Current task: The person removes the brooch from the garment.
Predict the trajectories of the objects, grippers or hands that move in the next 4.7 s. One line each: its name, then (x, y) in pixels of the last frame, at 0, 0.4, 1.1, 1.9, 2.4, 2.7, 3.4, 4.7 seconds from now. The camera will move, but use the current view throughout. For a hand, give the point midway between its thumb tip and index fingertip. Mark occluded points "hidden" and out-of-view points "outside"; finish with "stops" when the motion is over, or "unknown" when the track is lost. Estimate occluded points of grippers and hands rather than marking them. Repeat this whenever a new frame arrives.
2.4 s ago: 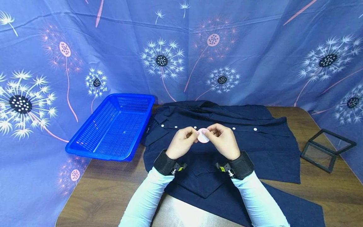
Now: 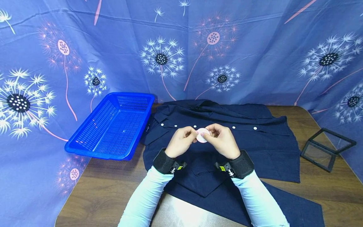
round red and white brooch: (202, 136) (202, 135) (202, 135) (201, 135) (201, 135) (201, 135) (199, 134) (195, 130)
left hand: (200, 136) (200, 136) (200, 137) (200, 136) (200, 136) (200, 136) (197, 134) (192, 131)

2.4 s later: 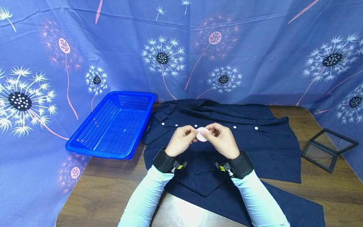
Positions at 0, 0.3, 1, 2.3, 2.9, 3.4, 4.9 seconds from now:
round red and white brooch: (202, 134) (202, 134) (201, 133) (196, 129) (197, 132) (199, 130) (252, 124)
left hand: (201, 135) (201, 135) (199, 134) (193, 130) (195, 131) (196, 128) (182, 133)
right hand: (207, 132) (207, 131) (211, 127) (207, 131) (208, 134) (210, 133) (265, 129)

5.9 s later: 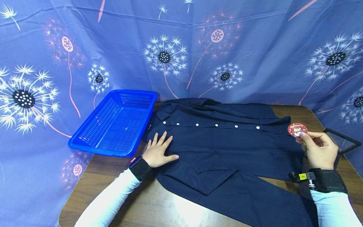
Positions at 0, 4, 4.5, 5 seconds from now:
round red and white brooch: (297, 130) hidden hidden (324, 156)

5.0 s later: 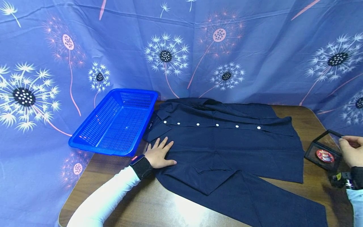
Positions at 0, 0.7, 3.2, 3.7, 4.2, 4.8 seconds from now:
black hinged display case: (329, 151) (330, 152) hidden (324, 157) stops
right hand: (353, 137) outside unknown

